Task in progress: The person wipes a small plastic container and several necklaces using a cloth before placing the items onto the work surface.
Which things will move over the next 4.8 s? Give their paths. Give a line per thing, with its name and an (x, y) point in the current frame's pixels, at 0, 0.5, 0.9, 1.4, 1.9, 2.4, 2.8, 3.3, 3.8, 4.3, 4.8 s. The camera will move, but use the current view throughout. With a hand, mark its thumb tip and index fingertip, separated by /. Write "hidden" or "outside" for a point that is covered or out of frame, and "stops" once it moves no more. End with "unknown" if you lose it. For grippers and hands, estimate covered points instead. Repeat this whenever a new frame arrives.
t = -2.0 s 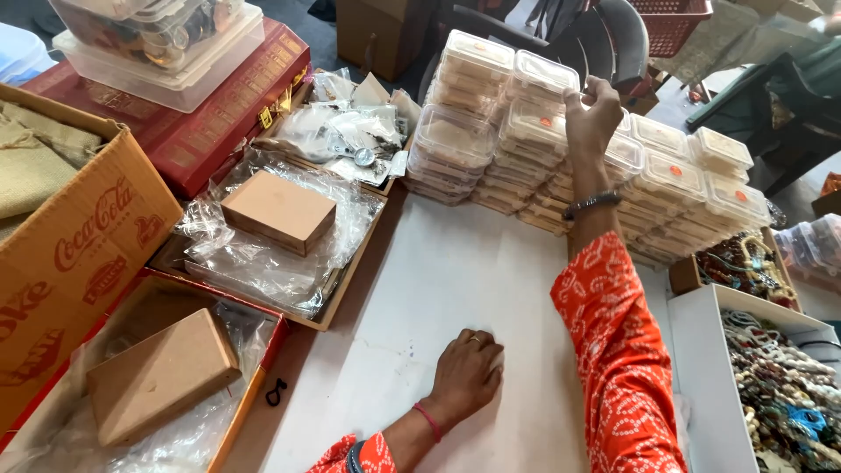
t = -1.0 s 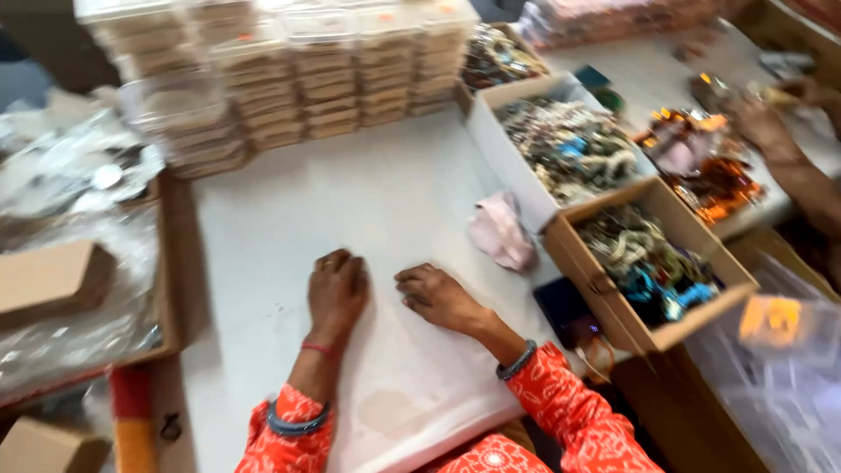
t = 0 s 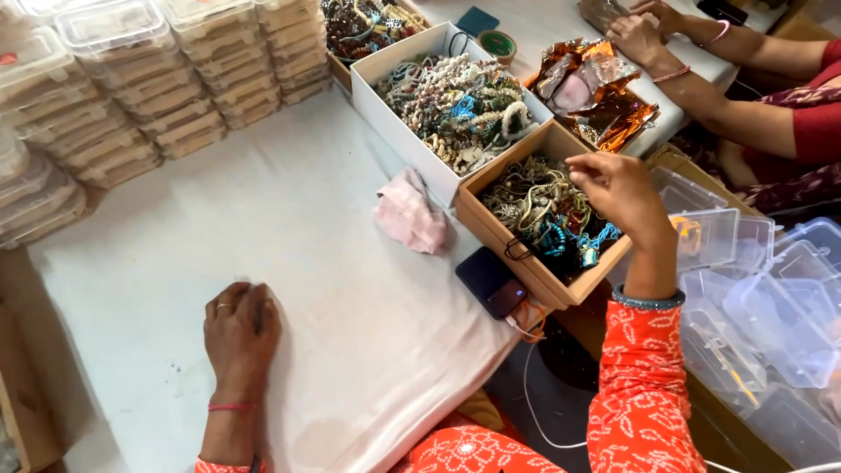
dark brown bead necklace: hidden hidden hidden hidden hidden hidden hidden hidden hidden (563, 210) (593, 176)
pale olive bead necklace: (541, 202) (541, 202) (539, 202) (545, 193) (568, 172) (642, 149) (636, 157) (534, 156) (517, 199) stops
right hand: (571, 174)/(567, 160) (561, 194)/(550, 181) (557, 197)/(552, 185) (569, 175)/(570, 172) (618, 140)/(619, 133) (761, 67)/(760, 66) (723, 59)/(721, 63) (585, 100)/(576, 97) (585, 171)/(581, 166) (569, 211)/(563, 197) (622, 159)/(623, 156)

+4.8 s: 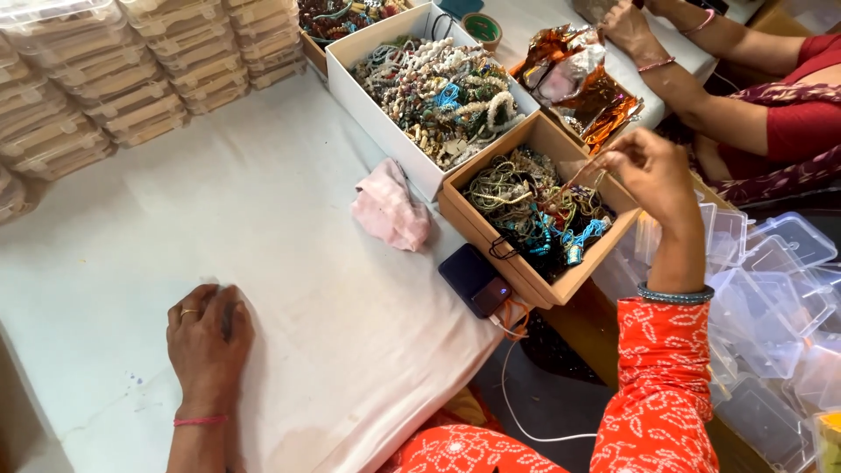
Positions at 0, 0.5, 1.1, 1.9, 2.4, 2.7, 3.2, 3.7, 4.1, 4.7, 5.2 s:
pink cloth: (389, 208) (389, 208) (389, 208) (380, 204) (384, 188) (301, 247) (313, 219) (323, 215) (311, 231) (339, 209) (319, 229)
dark brown bead necklace: (581, 175) (602, 160) (548, 185) (296, 256) (303, 261) (276, 310) (287, 293) (286, 286) (278, 292) (289, 283) (279, 292)
left hand: (237, 309)/(231, 291) (234, 311)/(228, 292) (230, 309)/(224, 292) (226, 304)/(224, 289) (286, 337)/(291, 320) (258, 353)/(247, 331) (260, 354)/(259, 347) (254, 358)/(248, 340) stops
right hand: (608, 157)/(608, 154) (641, 123)/(644, 120) (585, 121)/(588, 118) (378, 222)/(378, 193) (390, 214)/(372, 195) (313, 267)/(289, 253) (321, 235)/(302, 232) (336, 237)/(323, 235) (333, 251)/(312, 254) (347, 233)/(327, 231) (338, 247)/(313, 248)

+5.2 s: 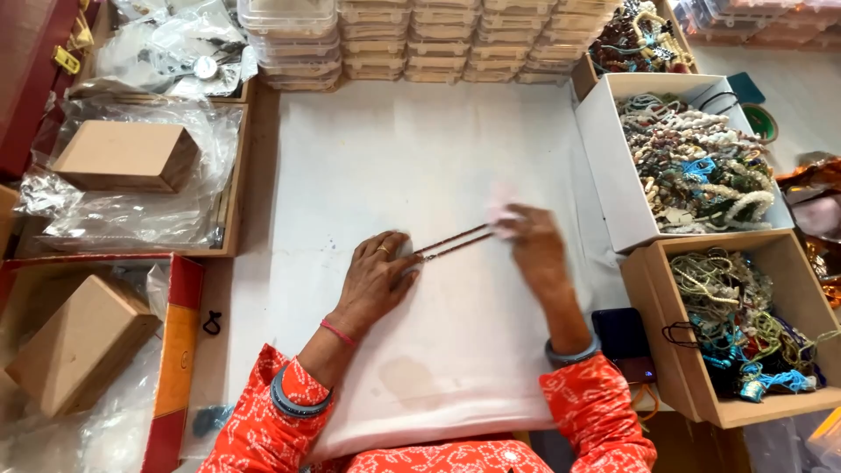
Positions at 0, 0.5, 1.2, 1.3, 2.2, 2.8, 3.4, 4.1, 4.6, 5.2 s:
pink cloth: (502, 212) (530, 197) (483, 215) (515, 210) (432, 245) (432, 242) (434, 241) (551, 196) stops
dark brown bead necklace: (457, 240) (468, 236) (450, 245) (464, 242) (481, 235) (484, 233) (486, 235) (473, 240) (478, 242) (499, 255)
left hand: (414, 274)/(419, 259) (424, 283)/(426, 259) (421, 280)/(423, 265) (421, 280)/(422, 267) (415, 278)/(419, 270) (413, 278)/(419, 269) (417, 281)/(423, 266) (423, 269)/(423, 255) (428, 267)/(431, 262) (519, 234)/(534, 223)
right hand: (517, 234)/(498, 222) (544, 225)/(527, 202) (500, 244)/(478, 235) (526, 234)/(507, 221) (450, 271)/(429, 262) (452, 273)/(429, 262) (449, 271)/(431, 257) (556, 224)/(544, 202) stops

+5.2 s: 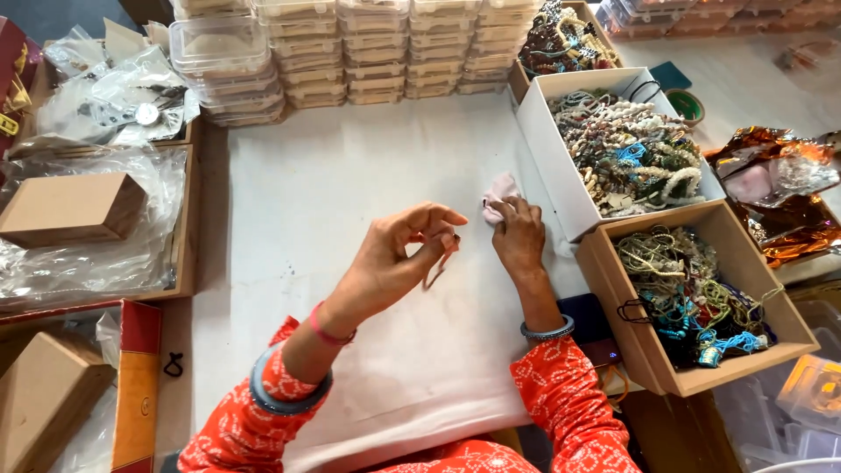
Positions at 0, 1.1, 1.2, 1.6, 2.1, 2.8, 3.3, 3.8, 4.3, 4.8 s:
pink cloth: (499, 197) (476, 203) (430, 218) (419, 199) (404, 219) (397, 242) (394, 242) (401, 234) (385, 259) (403, 243)
dark brown bead necklace: (440, 260) (381, 247) (382, 248) (389, 246) (393, 261) (400, 254) (397, 261) (391, 270) (398, 258) (391, 268)
left hand: (450, 237)/(463, 225) (386, 314)/(373, 282) (387, 313)/(373, 279) (379, 314)/(376, 289) (379, 315)/(380, 285) (386, 314)/(384, 284) (385, 313)/(379, 286) (380, 314)/(368, 298) (379, 313)/(374, 304) (376, 311)/(375, 287)
right hand: (504, 224)/(493, 204) (488, 223)/(473, 203) (440, 236)/(425, 222) (435, 216)/(420, 203) (421, 234)/(405, 223) (416, 258)/(398, 251) (417, 258)/(394, 251) (432, 253)/(399, 245) (401, 276)/(381, 267) (415, 261)/(396, 248)

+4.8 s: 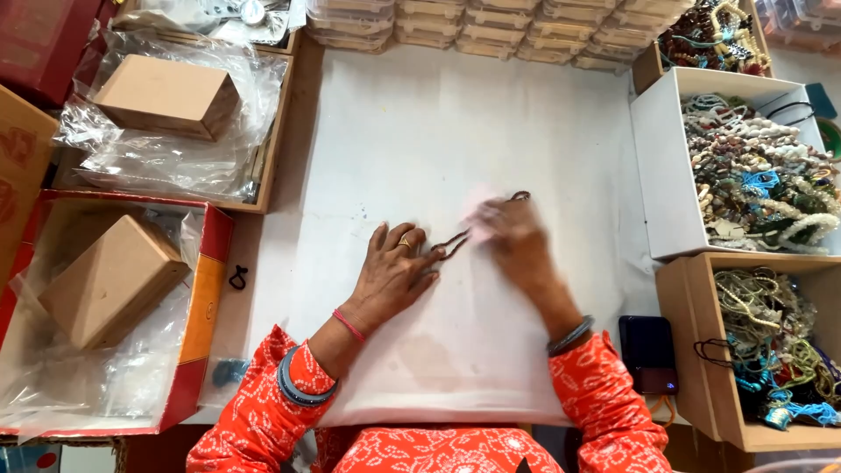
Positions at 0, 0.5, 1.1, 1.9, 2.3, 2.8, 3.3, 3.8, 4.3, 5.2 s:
pink cloth: (481, 215) (564, 191) (580, 177) (585, 197) (585, 197) (585, 197) (585, 197) (585, 197) (585, 197) (566, 177)
dark brown bead necklace: (461, 238) (474, 232) (510, 207) (480, 214) (485, 219) (488, 225) (476, 229) (466, 213) (475, 201) (474, 211)
left hand: (435, 277)/(440, 253) (434, 270)/(424, 261) (503, 234)/(505, 211) (466, 203)/(470, 206) (466, 203)/(473, 216) (484, 219)/(488, 217) (461, 196)/(469, 205) (413, 170)/(423, 176) (412, 178)/(418, 188) (435, 250)/(437, 237)
right hand: (487, 237)/(471, 219) (568, 208)/(561, 188) (569, 203)/(570, 177) (489, 217)/(488, 203) (500, 211)/(494, 211) (504, 211)/(495, 214) (500, 213)/(495, 211) (502, 211)/(500, 205) (530, 194)/(529, 193) (563, 189)/(580, 169)

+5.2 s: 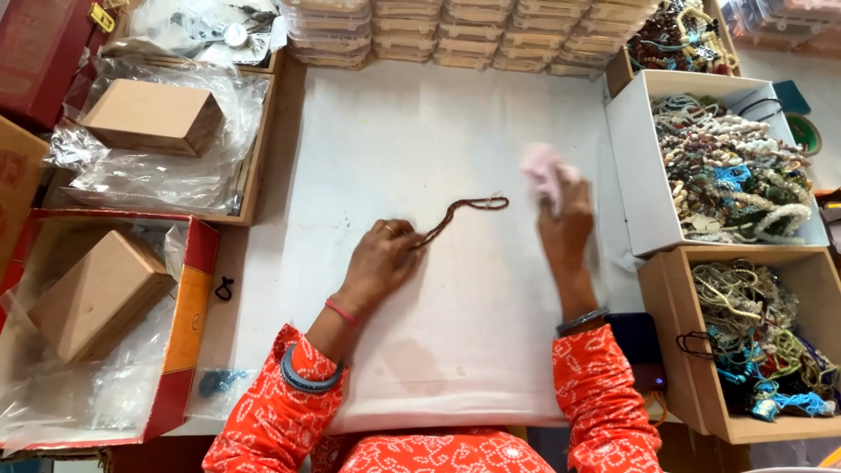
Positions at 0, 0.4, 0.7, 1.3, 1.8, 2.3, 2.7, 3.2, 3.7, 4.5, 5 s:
pink cloth: (543, 173) (487, 198) (474, 200) (444, 227) (489, 205) (535, 193) (543, 187) (544, 187) (533, 184) (423, 243) (482, 202)
dark brown bead necklace: (456, 210) (449, 228) (449, 230) (466, 222) (451, 230) (469, 224) (460, 229) (467, 228) (449, 229) (464, 213) (437, 222)
left hand: (420, 250)/(421, 237) (417, 260)/(419, 248) (418, 259)/(419, 247) (419, 258)/(421, 247) (418, 256)/(420, 247) (418, 255)/(418, 248) (399, 234)/(400, 227) (419, 249)/(416, 246) (390, 242)/(386, 240) (393, 244)/(387, 242) (393, 248)/(391, 245)
right hand: (543, 186)/(557, 166) (494, 212)/(495, 199) (494, 219)/(485, 201) (468, 241)/(455, 226) (510, 221)/(496, 207) (545, 210)/(537, 197) (537, 205)/(550, 192) (540, 206)/(550, 191) (542, 201)/(540, 189) (447, 250)/(428, 238) (499, 217)/(488, 196)

